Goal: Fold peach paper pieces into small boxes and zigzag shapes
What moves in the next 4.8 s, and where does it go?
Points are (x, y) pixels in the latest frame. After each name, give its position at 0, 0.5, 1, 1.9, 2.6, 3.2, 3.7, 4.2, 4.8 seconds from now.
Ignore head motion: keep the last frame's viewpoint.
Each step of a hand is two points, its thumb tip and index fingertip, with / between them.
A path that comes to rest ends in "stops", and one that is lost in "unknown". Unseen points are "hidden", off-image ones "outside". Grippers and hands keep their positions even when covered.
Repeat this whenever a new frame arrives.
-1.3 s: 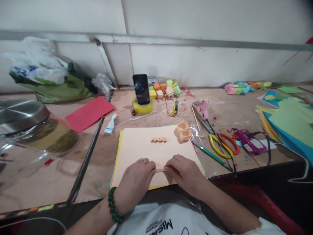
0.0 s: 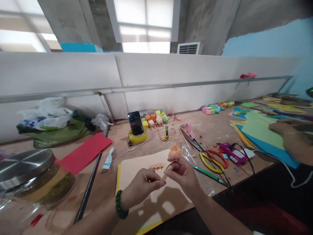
small peach paper strip: (165, 176) (161, 179) (155, 168) (156, 172) (154, 172) (158, 175) (155, 178) (159, 177) (159, 178)
left hand: (168, 182)/(162, 192) (164, 184)/(156, 196) (158, 171)/(151, 182) (158, 174)/(153, 185) (158, 172)/(157, 173) (161, 177)/(157, 186) (155, 179)/(156, 184) (159, 175)/(161, 177) (162, 180)/(163, 185)
right hand: (165, 171)/(167, 161) (162, 171)/(166, 161) (164, 171)/(159, 165) (157, 174)/(161, 181) (154, 175)/(161, 182) (157, 174)/(159, 179) (163, 182)/(153, 178) (161, 175)/(160, 176) (159, 172)/(161, 179)

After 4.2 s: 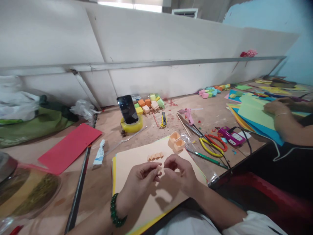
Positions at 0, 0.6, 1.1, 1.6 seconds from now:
left hand: (162, 169)/(163, 168) (166, 174)/(166, 178) (163, 171)/(164, 181) (163, 171)/(159, 182)
right hand: (164, 168)/(163, 169) (162, 165)/(164, 171) (162, 166)/(167, 173) (161, 166)/(167, 174)

